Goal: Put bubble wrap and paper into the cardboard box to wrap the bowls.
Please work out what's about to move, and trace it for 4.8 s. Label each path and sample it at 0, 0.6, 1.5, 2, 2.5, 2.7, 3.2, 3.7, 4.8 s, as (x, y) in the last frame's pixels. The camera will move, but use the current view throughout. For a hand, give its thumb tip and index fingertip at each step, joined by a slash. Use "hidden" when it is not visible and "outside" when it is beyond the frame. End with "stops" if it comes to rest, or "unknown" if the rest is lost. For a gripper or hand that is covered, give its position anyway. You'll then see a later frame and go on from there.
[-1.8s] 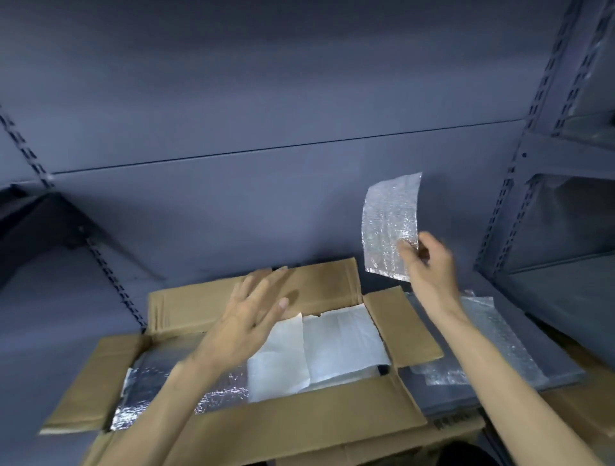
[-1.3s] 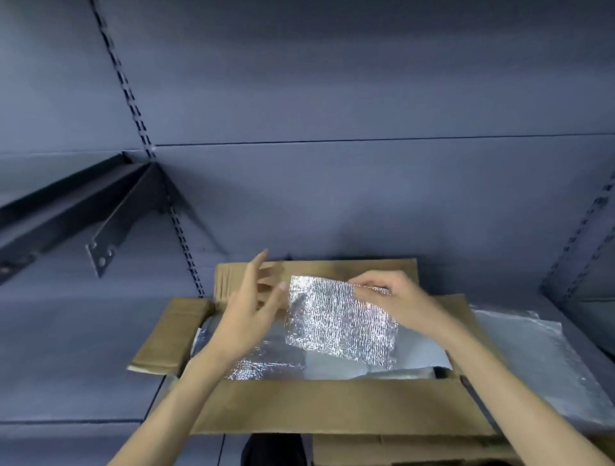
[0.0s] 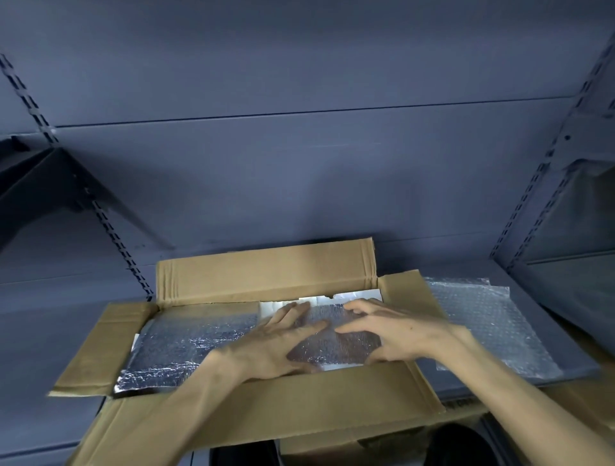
small silver foil sheet: (334, 336) (351, 336) (351, 336) (351, 336) (351, 336) (351, 336) (351, 336) (351, 336) hidden
clear bubble wrap sheet: (490, 327) (490, 327) (473, 323) (499, 277) (366, 229) (318, 269) (310, 308) (294, 301) (218, 329)
clear bubble wrap sheet: hidden hidden hidden (496, 321) (496, 321) (496, 321) (457, 300) (466, 297) (338, 302)
left hand: (321, 369)/(331, 318) (319, 342)/(321, 304) (346, 320)/(350, 294) (342, 319)/(344, 297) (301, 268)/(302, 260) (273, 255)/(284, 261) (285, 272)/(282, 280) (270, 261)/(268, 272) (183, 308)/(142, 250)
right hand: (362, 359)/(332, 325) (349, 339)/(338, 315) (492, 341)/(533, 341) (522, 281)/(540, 284) (407, 248)/(420, 254) (368, 268)/(377, 271) (484, 318)/(481, 307) (485, 304)/(490, 317) (370, 322)/(381, 306)

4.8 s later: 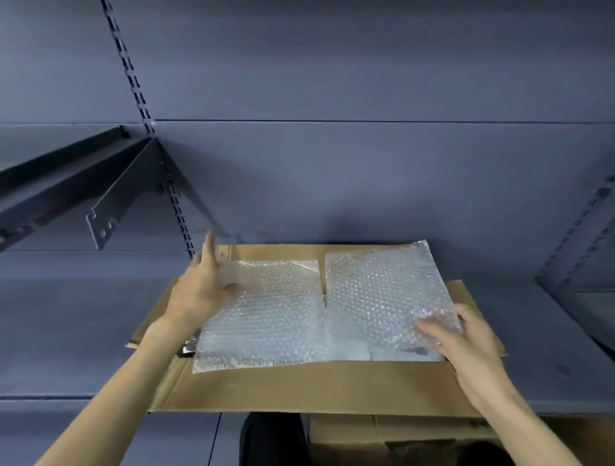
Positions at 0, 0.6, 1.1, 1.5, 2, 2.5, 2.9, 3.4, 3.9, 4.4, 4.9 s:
clear bubble wrap sheet: (263, 314) (264, 319) (254, 319) (260, 317) (263, 316) (267, 322) (267, 322) (247, 323) (246, 327) (245, 325) (255, 325)
clear bubble wrap sheet: (389, 297) (381, 317) (377, 320) (376, 319) (374, 320) (369, 321) (369, 321) (361, 314) stops
left hand: (240, 288)/(212, 232) (290, 327)/(292, 292) (262, 337)/(287, 281) (258, 347)/(289, 283) (263, 352)/(288, 284) (268, 362)/(287, 290) (264, 361)/(289, 291) (242, 351)/(260, 291) (223, 355)/(251, 289) (213, 350)/(253, 292) (261, 310)/(265, 292)
right hand: (416, 322)/(426, 309) (414, 343)/(432, 301) (384, 327)/(368, 278) (380, 350)/(352, 284) (383, 352)/(357, 287) (385, 359)/(357, 287) (384, 355)/(355, 294) (258, 328)/(266, 302) (284, 360)/(263, 290) (292, 354)/(266, 290) (259, 345)/(271, 293)

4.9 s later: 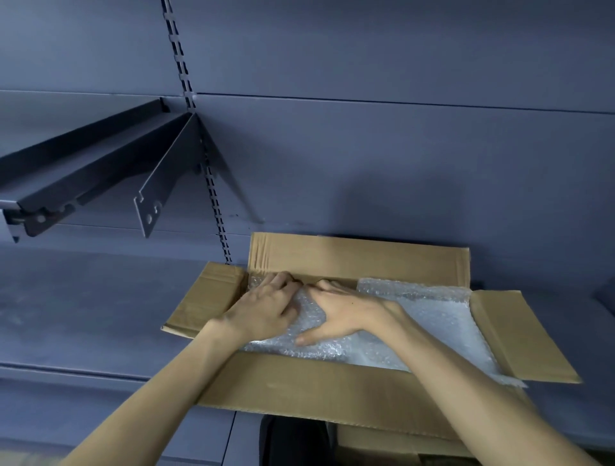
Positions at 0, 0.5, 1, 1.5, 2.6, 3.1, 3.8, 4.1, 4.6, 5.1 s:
clear bubble wrap sheet: (294, 324) (298, 328) (294, 328) (299, 333) (322, 325) stops
clear bubble wrap sheet: (428, 325) (428, 325) (428, 325) (428, 325) (468, 341) (454, 338) (445, 340) (446, 342) (450, 340) (443, 344)
left hand: (296, 305)/(300, 286) (305, 297)/(296, 289) (294, 294)/(282, 288) (302, 308)/(287, 284) (413, 359)/(402, 299) (399, 361)/(409, 299) (407, 372)/(400, 294) (415, 372)/(406, 302) (424, 375)/(407, 300) (418, 373)/(424, 299)
right hand: (296, 344)/(306, 288) (296, 354)/(305, 287) (311, 364)/(315, 290) (324, 350)/(322, 284) (451, 344)/(442, 293) (446, 364)/(434, 293) (457, 377)/(434, 291) (448, 379)/(428, 294) (471, 376)/(440, 302) (463, 374)/(430, 296)

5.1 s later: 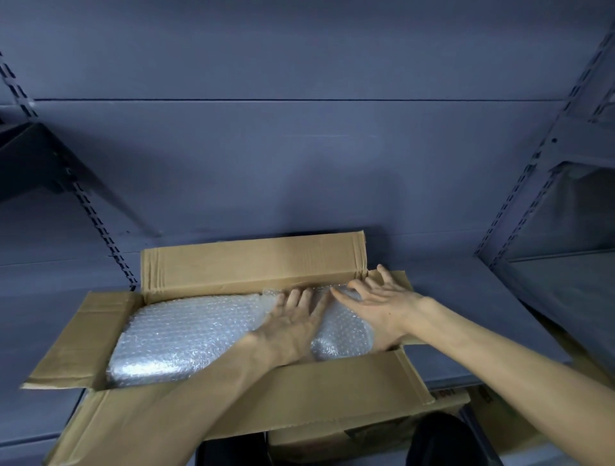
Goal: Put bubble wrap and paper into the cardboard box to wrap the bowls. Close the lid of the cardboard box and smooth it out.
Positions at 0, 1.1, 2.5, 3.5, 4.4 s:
clear bubble wrap sheet: (335, 326) (322, 326) (323, 334) (299, 337) (299, 337)
left hand: (327, 357)/(327, 286) (317, 320)/(301, 298) (317, 321)/(316, 289) (171, 322)/(175, 292) (139, 350)/(125, 313)
right hand: (366, 348)/(332, 282) (331, 298)/(344, 294) (329, 312)/(329, 284) (321, 301)/(316, 280) (386, 310)/(407, 273)

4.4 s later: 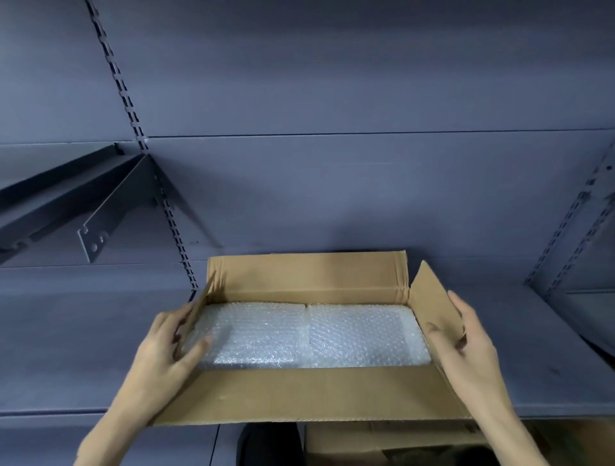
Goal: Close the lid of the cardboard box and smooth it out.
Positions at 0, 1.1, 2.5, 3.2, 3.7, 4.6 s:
brown cardboard box: (307, 343) (307, 347) (309, 344) (308, 350) (308, 354) (307, 358)
left hand: (209, 339)/(199, 307) (243, 355)/(222, 317) (215, 308)/(209, 287) (202, 282)/(212, 288) (209, 310)/(220, 296) (255, 402)/(267, 313)
right hand: (428, 324)/(449, 290) (380, 352)/(387, 321) (393, 312)/(412, 269) (419, 281)/(403, 285) (411, 305)/(396, 296) (382, 429)/(354, 316)

